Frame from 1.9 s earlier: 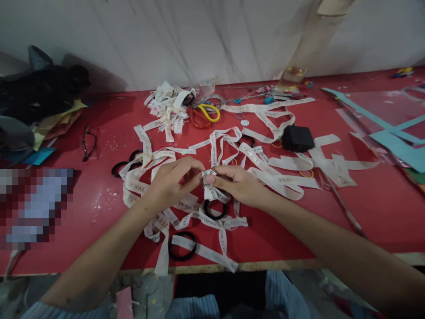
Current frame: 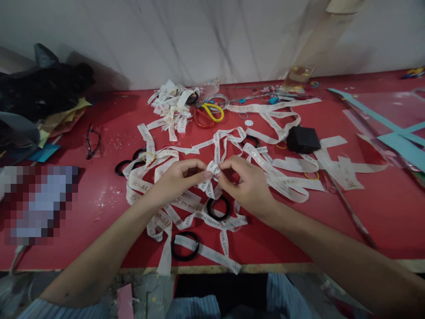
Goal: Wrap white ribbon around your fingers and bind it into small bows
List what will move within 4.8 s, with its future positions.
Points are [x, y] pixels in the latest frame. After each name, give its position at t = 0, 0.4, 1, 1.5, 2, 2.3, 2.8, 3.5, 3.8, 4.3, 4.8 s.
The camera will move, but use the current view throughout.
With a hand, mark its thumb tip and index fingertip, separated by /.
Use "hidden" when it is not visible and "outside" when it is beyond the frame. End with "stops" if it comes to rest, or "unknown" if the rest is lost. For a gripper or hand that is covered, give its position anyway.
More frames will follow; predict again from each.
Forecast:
small white printed ribbon bow: [212, 174] [214, 173] [215, 174] [214, 172] [217, 169] [218, 168] [220, 174] [215, 172] [211, 165] [214, 168] [214, 166]
left hand: [214, 176]/[208, 179] [213, 171]/[206, 173] [215, 173]/[207, 176] [214, 170]/[207, 173] [212, 174]/[211, 166] [212, 173]/[211, 166] [212, 178]/[208, 173] [211, 173]/[210, 170] [207, 165]/[202, 163] [204, 169]/[208, 165] [205, 168]/[209, 165]
right hand: [219, 173]/[220, 175] [219, 173]/[220, 174] [220, 171]/[223, 173] [213, 177]/[214, 171] [211, 171]/[214, 163] [210, 173]/[214, 166] [209, 185]/[212, 173] [211, 176]/[201, 167] [214, 166]/[214, 170] [214, 174]/[217, 181] [214, 179]/[219, 184]

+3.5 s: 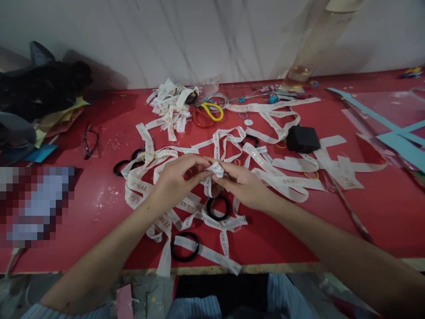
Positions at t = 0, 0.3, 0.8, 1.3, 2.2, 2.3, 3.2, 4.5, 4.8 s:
small white printed ribbon bow: [214, 172] [210, 164] [214, 168] [214, 166] [212, 169] [214, 170] [214, 171] [211, 174] [208, 170]
left hand: [210, 173]/[210, 169] [207, 165]/[201, 163] [204, 169]/[208, 165] [204, 168]/[209, 165] [207, 165]/[209, 161] [208, 167]/[209, 164] [211, 172]/[206, 172] [206, 168]/[204, 169] [201, 162]/[202, 160]
right hand: [210, 176]/[201, 166] [214, 166]/[213, 169] [213, 173]/[216, 181] [213, 179]/[219, 184] [211, 172]/[216, 161] [211, 175]/[216, 159] [216, 170]/[217, 164] [211, 177]/[211, 167] [215, 169]/[212, 154]

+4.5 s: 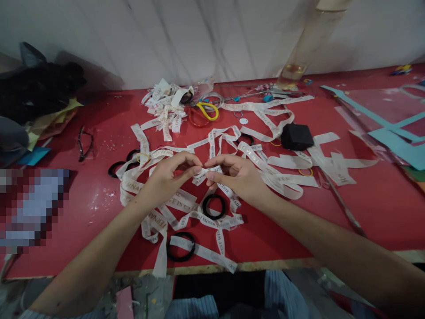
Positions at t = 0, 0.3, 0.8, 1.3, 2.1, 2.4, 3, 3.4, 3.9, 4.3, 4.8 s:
small white printed ribbon bow: [206, 174] [203, 170] [207, 173] [206, 171] [205, 170] [206, 168] [207, 166] [207, 168] [208, 167] [212, 165] [217, 168]
left hand: [200, 167]/[199, 169] [196, 162]/[197, 160] [206, 169]/[204, 168] [206, 169]/[204, 168] [202, 164]/[198, 167] [203, 165]/[201, 165] [203, 167]/[201, 161] [204, 170]/[202, 163] [202, 166]/[202, 161] [206, 170]/[204, 170] [207, 169]/[203, 168]
right hand: [205, 176]/[206, 167] [209, 168]/[206, 153] [208, 169]/[205, 155] [206, 173]/[211, 166] [206, 171]/[210, 164] [202, 175]/[208, 179] [206, 172]/[206, 174] [203, 180]/[206, 173] [211, 162]/[216, 167] [210, 162]/[213, 165] [204, 175]/[211, 172]

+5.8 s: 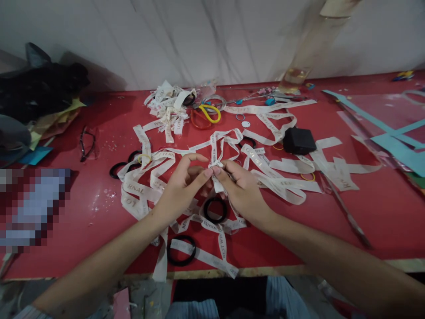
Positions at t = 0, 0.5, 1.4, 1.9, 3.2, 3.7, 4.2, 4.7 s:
small white printed ribbon bow: [216, 175] [215, 175] [224, 163] [210, 173] [216, 163] [215, 161] [211, 164] [212, 165]
left hand: [213, 170]/[208, 165] [212, 169]/[206, 174] [215, 145]/[216, 161] [205, 148]/[203, 166] [216, 159]/[214, 160] [217, 158]/[213, 151] [212, 151]/[210, 160] [210, 152]/[205, 160]
right hand: [212, 166]/[217, 180] [217, 163]/[219, 177] [224, 159]/[225, 163] [215, 164]/[216, 171] [213, 160]/[216, 170] [213, 161]/[213, 167] [215, 161]/[218, 172] [208, 162]/[215, 170]

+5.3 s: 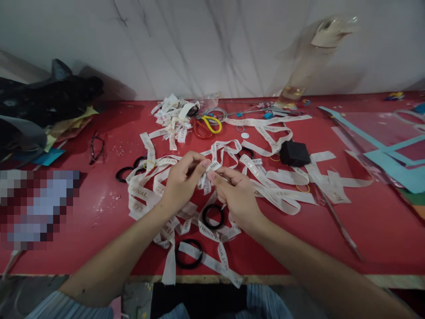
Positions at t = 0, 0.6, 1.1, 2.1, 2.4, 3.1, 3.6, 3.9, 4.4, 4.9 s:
small white printed ribbon bow: [210, 171] [208, 172] [207, 172] [208, 175] [211, 176] [211, 177] [213, 171] [220, 153] [172, 108] hidden
white printed ribbon loop: [151, 158] [151, 158] [151, 158] [151, 158] [151, 158] [151, 158] [151, 158] [151, 158] [151, 158] [149, 167]
left hand: [209, 161]/[206, 167] [207, 159]/[205, 169] [207, 158]/[206, 168] [207, 162]/[208, 173] [210, 164]/[210, 171] [211, 163]/[212, 171] [209, 162]/[211, 167] [217, 173]/[216, 179] [231, 215]/[222, 219] [228, 218]/[220, 222]
right hand: [209, 171]/[211, 180] [213, 169]/[213, 167] [213, 169]/[212, 168] [213, 175]/[210, 175] [214, 177]/[213, 176] [214, 174]/[216, 174] [209, 174]/[211, 177] [220, 147]/[224, 155] [174, 114]/[168, 106] [149, 165]/[145, 168]

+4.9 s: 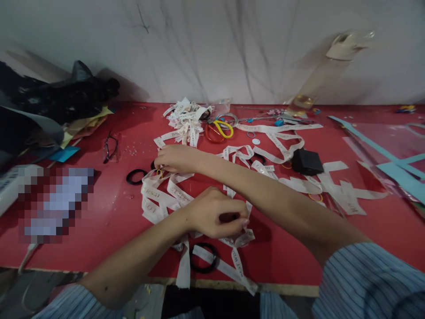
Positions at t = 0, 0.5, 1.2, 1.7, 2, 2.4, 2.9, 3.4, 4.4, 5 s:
white printed ribbon loop: [161, 168] [181, 182] [231, 193] [242, 198] [241, 193] [256, 178] [243, 199] [234, 180] [218, 208] [220, 196]
left hand: [246, 224]/[237, 228] [246, 222]/[237, 227] [227, 175]/[232, 169] [239, 192]/[239, 189] [239, 180]/[233, 181] [229, 167]/[227, 169] [230, 180]/[232, 180] [239, 189]/[238, 192] [247, 264]/[244, 279] [247, 226]/[239, 232]
right hand: [162, 167]/[158, 170] [179, 174]/[178, 177] [231, 188]/[234, 186] [247, 182]/[244, 178] [245, 180]/[244, 178] [277, 156]/[275, 156] [247, 186]/[242, 180] [248, 185]/[238, 162] [236, 182]/[225, 178] [251, 178]/[243, 159]

